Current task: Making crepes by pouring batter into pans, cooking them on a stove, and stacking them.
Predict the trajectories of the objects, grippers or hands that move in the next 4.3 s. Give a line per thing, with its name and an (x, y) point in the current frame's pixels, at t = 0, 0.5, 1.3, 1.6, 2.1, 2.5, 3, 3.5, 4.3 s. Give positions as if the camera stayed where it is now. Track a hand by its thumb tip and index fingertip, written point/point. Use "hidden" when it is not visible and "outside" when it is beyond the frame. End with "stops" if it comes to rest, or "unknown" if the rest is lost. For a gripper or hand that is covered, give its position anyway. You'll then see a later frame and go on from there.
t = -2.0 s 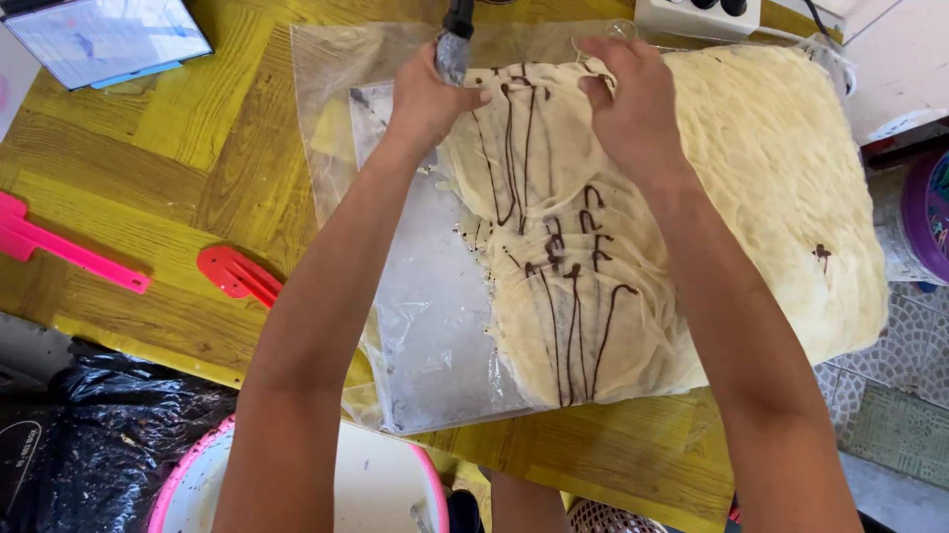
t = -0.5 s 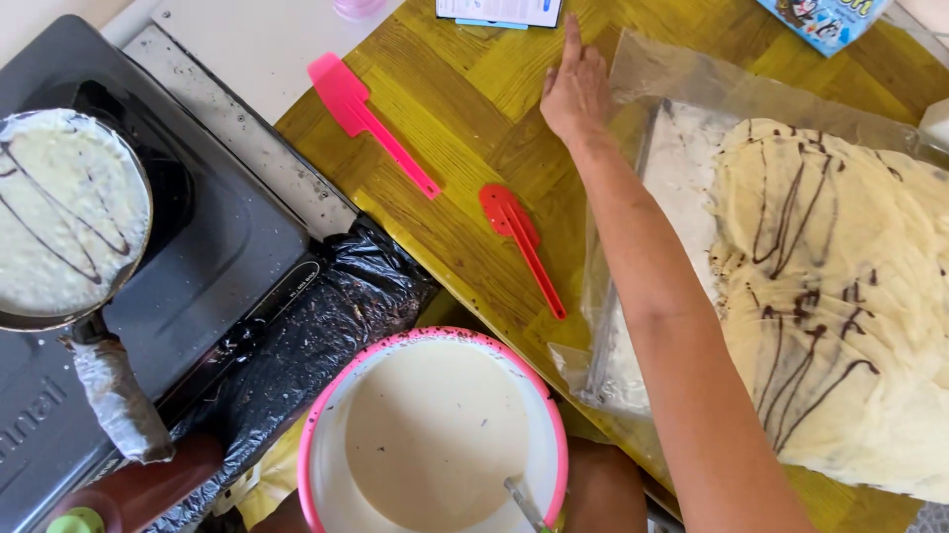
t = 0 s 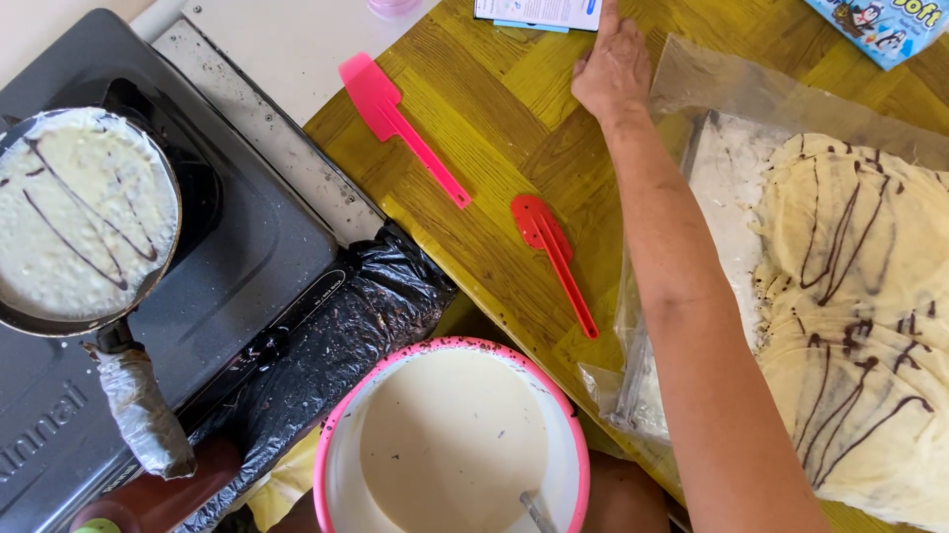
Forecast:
black frying pan with wrapped handle: hidden hidden (417, 529) outside outside outside outside (481, 526) outside
squeeze bottle with green cap: (156, 497) (156, 497) (156, 497) (156, 497) (156, 497) (138, 481) (524, 532) outside (176, 483)
metal ladle with green handle: (537, 514) (537, 514) (570, 523) outside outside outside outside outside hidden
right hand: (590, 60)/outside (607, 149)/(636, 83) (635, 490)/(638, 480) (625, 510)/(629, 507) (486, 532)/(498, 466) (151, 483)/(165, 421) outside/(533, 486) outside (328, 479)/(333, 414)

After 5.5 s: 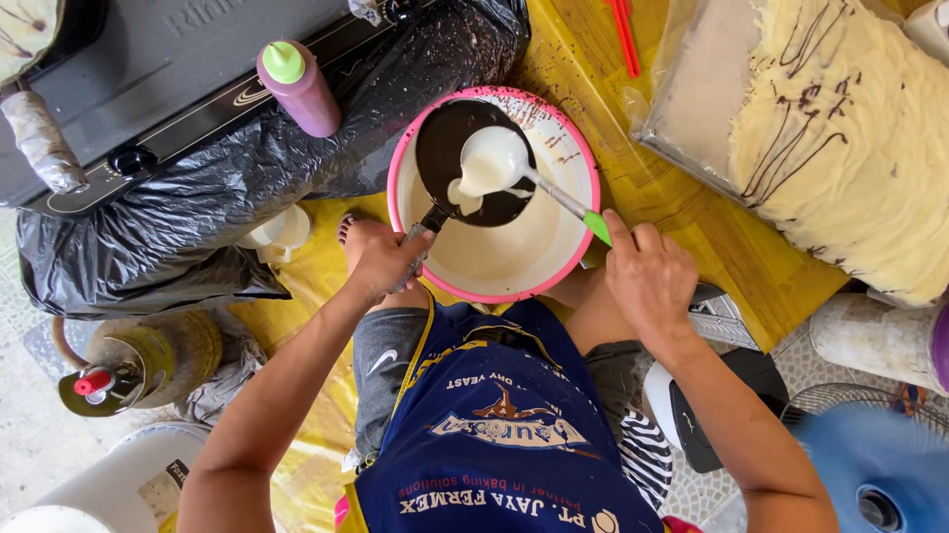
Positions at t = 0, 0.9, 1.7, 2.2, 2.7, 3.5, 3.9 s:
black frying pan with wrapped handle: (474, 163) (531, 153) (532, 184) (522, 184) (497, 191) (512, 144) outside
black frying pan with wrapped handle: (21, 30) (21, 30) (21, 30) (21, 30) (22, 27) (24, 23) outside
metal ladle with green handle: (549, 188) (559, 194) (628, 185) (565, 259) (562, 261) (578, 277) (586, 285)
thin crepe with chocolate stripes: (18, 25) (18, 25) (18, 25) (18, 25) (9, 23) outside outside
left hand: (426, 235)/(418, 257) (489, 238)/(487, 263) (479, 276)/(470, 289) (440, 264)/(419, 268) (437, 271)/(413, 273) (439, 287)/(440, 297) (167, 146)/(198, 169)
right hand: (623, 244)/(607, 213) (638, 256)/(626, 226) (669, 267)/(682, 233) (602, 288)/(589, 274) (588, 285)/(582, 279) (12, 140)/(21, 158) outside

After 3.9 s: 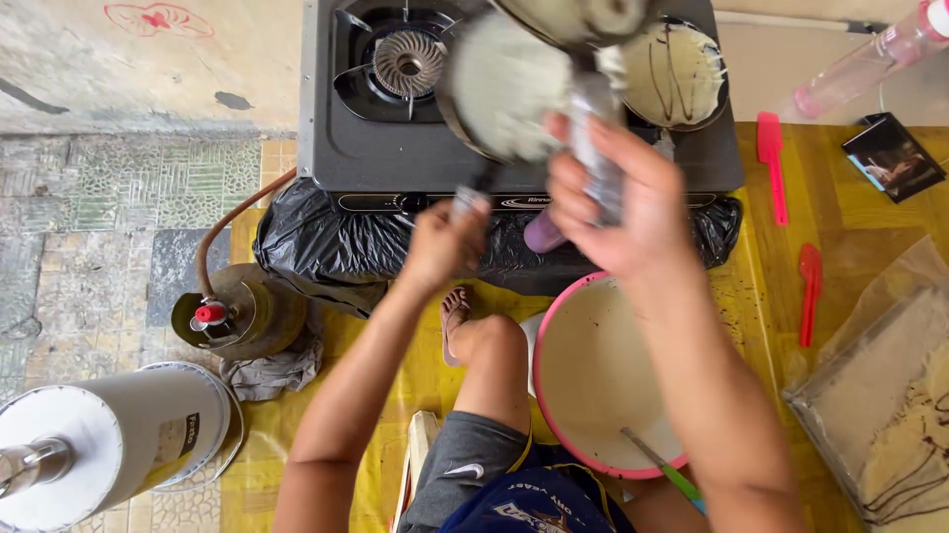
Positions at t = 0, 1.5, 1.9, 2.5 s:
black frying pan with wrapped handle: (507, 86) hidden (409, 88) (409, 88)
black frying pan with wrapped handle: (571, 15) outside (741, 255) (474, 329)
squeeze bottle with green cap: (544, 231) (544, 231) (544, 231) (609, 282)
thin crepe with chocolate stripes: (564, 12) outside stops
left hand: (482, 207)/(479, 228) (491, 377)/(497, 372) (688, 472)/(680, 418) (447, 461)/(438, 468)
right hand: (594, 141)/(554, 128) outside (699, 420)/(654, 404) (587, 282)/(633, 260)

